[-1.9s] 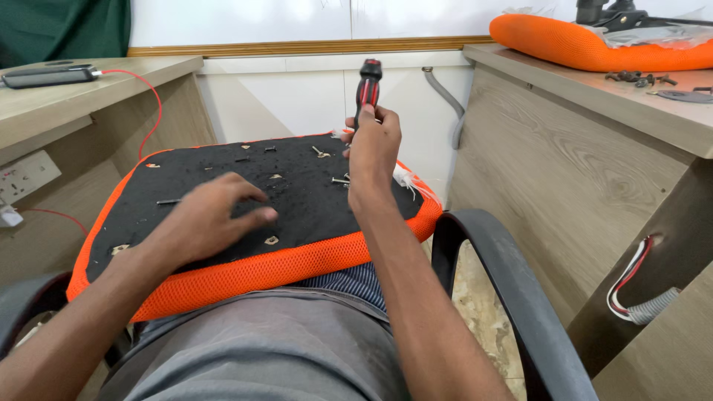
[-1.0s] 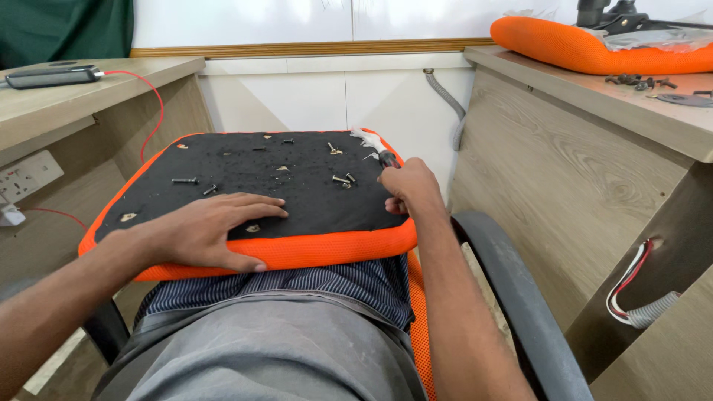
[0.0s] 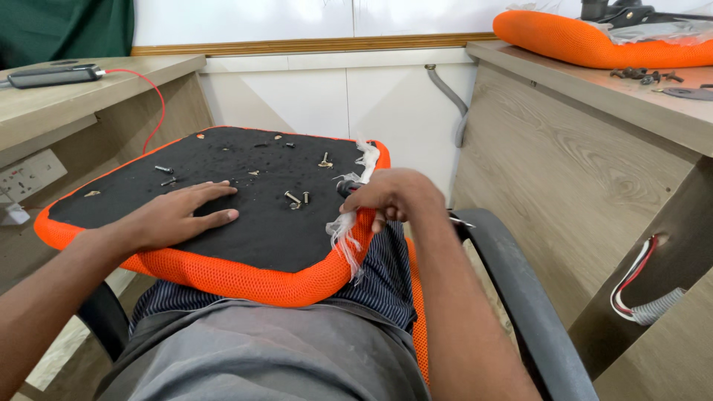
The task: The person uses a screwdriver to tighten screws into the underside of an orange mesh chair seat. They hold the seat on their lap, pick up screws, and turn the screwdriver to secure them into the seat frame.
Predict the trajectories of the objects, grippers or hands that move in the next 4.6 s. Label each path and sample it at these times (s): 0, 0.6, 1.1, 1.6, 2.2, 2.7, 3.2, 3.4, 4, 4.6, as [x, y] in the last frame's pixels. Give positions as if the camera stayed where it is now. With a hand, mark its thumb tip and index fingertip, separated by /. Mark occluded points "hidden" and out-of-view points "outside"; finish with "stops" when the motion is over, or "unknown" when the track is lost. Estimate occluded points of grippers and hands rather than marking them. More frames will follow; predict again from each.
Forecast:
orange mesh chair seat with black underside: [236, 200] [238, 200] [255, 203] [251, 207] [249, 206] [257, 209] [260, 216] [259, 218] [258, 222] [266, 217]
red and black screwdriver: [390, 202] [396, 174] [396, 179] [415, 156] [411, 156] [408, 156] [448, 178] [456, 181] [397, 155] [252, 129]
silver screw: [292, 197] [292, 197] [292, 197] [292, 197] [292, 197] [292, 197] [292, 197] [292, 197] [292, 197] [237, 223]
left hand: [230, 216]/[232, 191] [237, 223]/[238, 205] [189, 196]/[188, 190] [184, 211]/[183, 200] [175, 201]/[173, 186] [175, 198]/[143, 192] [173, 199]/[134, 196] [173, 200]/[139, 196] [223, 214]/[226, 198] [236, 225]/[227, 218]
right hand: [349, 212]/[370, 222] [376, 172]/[392, 185] [374, 188]/[393, 201] [395, 152]/[400, 162] [403, 160]/[407, 168] [391, 161]/[408, 174] [407, 188]/[428, 186] [418, 195]/[438, 198] [363, 155]/[379, 148] [212, 105]/[237, 123]

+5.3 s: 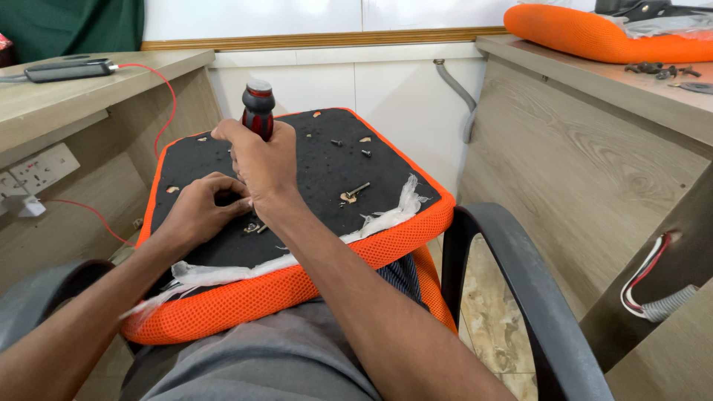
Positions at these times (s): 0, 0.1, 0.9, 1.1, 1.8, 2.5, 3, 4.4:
red and black screwdriver: [257, 143] [256, 143] [222, 148] [230, 146] [237, 150] [257, 165] [257, 164] [218, 151]
silver screw: [250, 203] [244, 192] [238, 212] [239, 213] [243, 210] [245, 221] [241, 220] [235, 207]
left hand: [251, 204]/[245, 194] [244, 191]/[243, 188] [240, 214]/[249, 204] [242, 214]/[251, 202] [242, 214]/[251, 204] [241, 220]/[254, 210] [244, 220]/[254, 211] [239, 205]/[253, 196]
right hand: [220, 128]/[237, 147] [219, 128]/[237, 146] [171, 102]/[200, 129] [181, 70]/[198, 118] [192, 88]/[207, 123] [256, 90]/[260, 126] [245, 93]/[265, 125] [173, 66]/[186, 102]

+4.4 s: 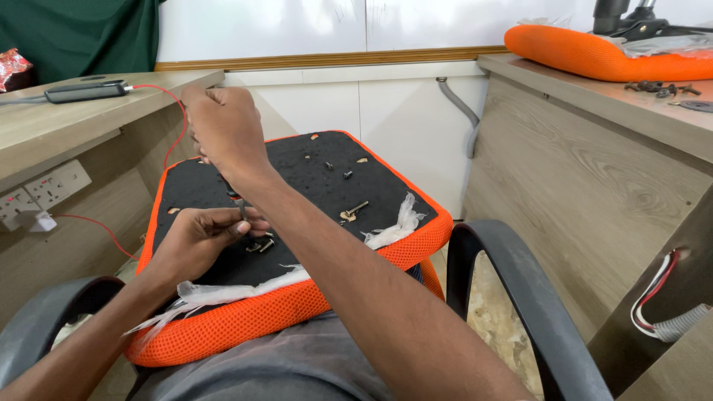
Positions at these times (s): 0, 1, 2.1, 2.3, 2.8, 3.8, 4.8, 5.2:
red and black screwdriver: [230, 175] [242, 167] [236, 172] [229, 173] [235, 173] [331, 191] [396, 151] [394, 173]
left hand: [247, 226]/[261, 217] [249, 229]/[258, 218] [252, 233]/[254, 220] [252, 233]/[252, 222] [253, 236]/[248, 231] [253, 233]/[244, 227] [271, 251]/[254, 231] [258, 245]/[257, 239]
right hand: [190, 95]/[201, 129] [213, 111]/[233, 126] [217, 131]/[217, 133] [212, 126]/[212, 132] [227, 133]/[222, 137] [340, 197]/[360, 202] [395, 156]/[408, 175] [398, 175]/[415, 182]

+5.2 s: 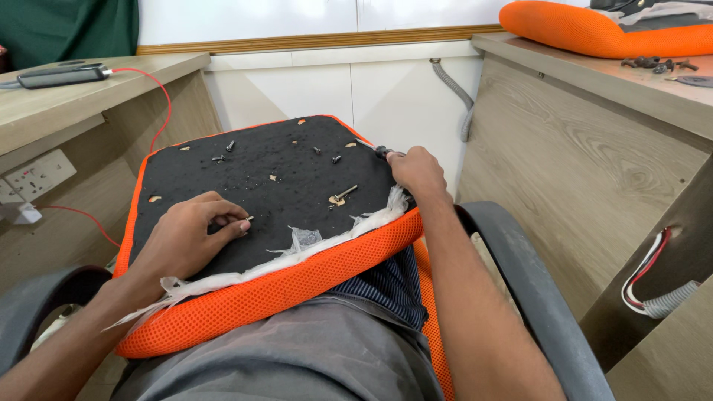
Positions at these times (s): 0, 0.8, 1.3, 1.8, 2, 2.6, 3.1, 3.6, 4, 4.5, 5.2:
orange mesh chair seat with black underside: [273, 218] [272, 216] [276, 212] [282, 211] [282, 211] [282, 211] [282, 211] [282, 211] [282, 212] [291, 196] [286, 191]
red and black screwdriver: [385, 153] [396, 152] [411, 161] [426, 154] [445, 123] [421, 142] [411, 148] [412, 144] [401, 151] [417, 153] [410, 155]
silver screw: [246, 219] [241, 206] stops
silver screw: [348, 192] [348, 192] [348, 192] [348, 192] [348, 192] [336, 202] [316, 197] hidden hidden hidden [92, 247]
left hand: [245, 228]/[245, 222] [177, 225]/[139, 243] [178, 202]/[159, 217] [214, 187]/[196, 168] [323, 207]/[314, 187] [322, 197]/[321, 196] [309, 181]/[305, 180] [181, 167]/[189, 171] [156, 215]/[131, 239] [177, 187]/[165, 208] [134, 212]/[118, 233]
right hand: [390, 155]/[407, 163] [400, 157]/[411, 158] [413, 167]/[425, 166] [427, 156]/[440, 161] [439, 140]/[446, 149] [418, 148]/[425, 164] [410, 154]/[415, 169] [413, 150]/[427, 158] [402, 159]/[418, 167] [417, 156]/[425, 168] [420, 158]/[430, 166]

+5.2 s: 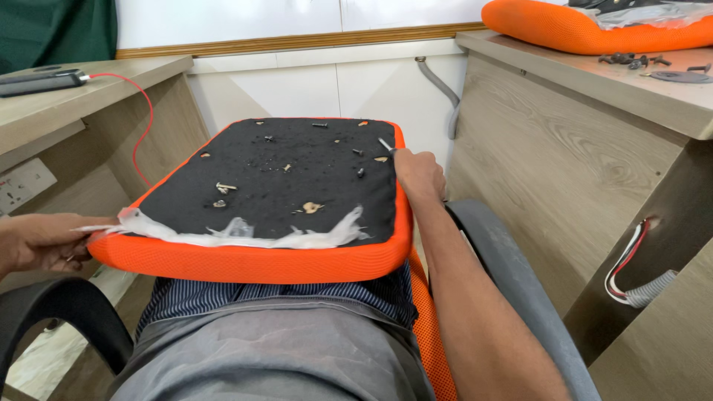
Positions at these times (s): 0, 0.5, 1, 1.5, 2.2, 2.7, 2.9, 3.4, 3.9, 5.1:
orange mesh chair seat with black underside: [273, 194] [245, 197] [246, 193] [245, 195] [246, 198] [247, 201] [250, 200] [251, 208] stops
red and black screwdriver: [397, 154] [337, 197] [350, 183] [351, 148] [389, 126] [413, 132] [404, 129] [406, 158] [408, 159] [323, 145]
silver screw: [71, 257] [50, 255] [59, 265] [71, 245] hidden hidden hidden hidden hidden [291, 217]
left hand: [116, 219]/[100, 242] [88, 208]/[76, 233] [144, 224]/[97, 250] [138, 210]/[106, 233] [126, 199]/[95, 230] [132, 200]/[104, 235] [136, 200]/[113, 231] [140, 192]/[126, 222] [135, 183]/[98, 201] [292, 220]/[297, 207]
right hand: [406, 156]/[416, 165] [330, 190]/[345, 200] [342, 183]/[360, 194] [358, 151]/[363, 161] [389, 138]/[395, 145] [412, 141]/[416, 152] [401, 144]/[409, 153] [406, 180]/[424, 185] [415, 185]/[430, 187] [313, 167]/[325, 179]

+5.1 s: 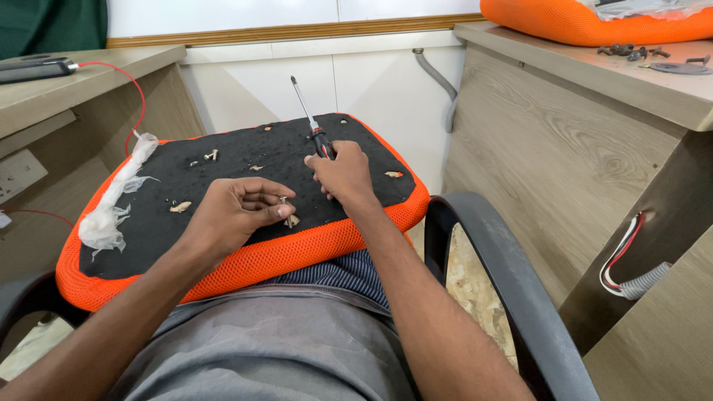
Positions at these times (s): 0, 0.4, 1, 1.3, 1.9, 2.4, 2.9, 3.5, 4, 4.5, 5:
red and black screwdriver: [319, 136] [318, 137] [317, 137] [316, 138] [314, 138] [312, 139] [312, 139] [313, 146] [323, 112] [298, 108] [303, 109]
left hand: [288, 211]/[292, 198] [289, 214]/[297, 200] [294, 216]/[288, 213] [292, 219]/[292, 211] [289, 215]/[286, 191] [287, 217]/[289, 188] [291, 217]/[289, 190] [288, 215]/[294, 197] [276, 187]/[284, 173] [279, 184]/[296, 182] [287, 192]/[297, 186]
right hand: [309, 158]/[321, 170] [309, 159]/[319, 171] [309, 160]/[319, 172] [308, 161]/[318, 172] [307, 162]/[317, 172] [305, 163]/[318, 173] [305, 163]/[317, 173] [318, 151]/[324, 135] [320, 52]/[320, 55] [302, 47]/[300, 48] [304, 50]/[299, 52]

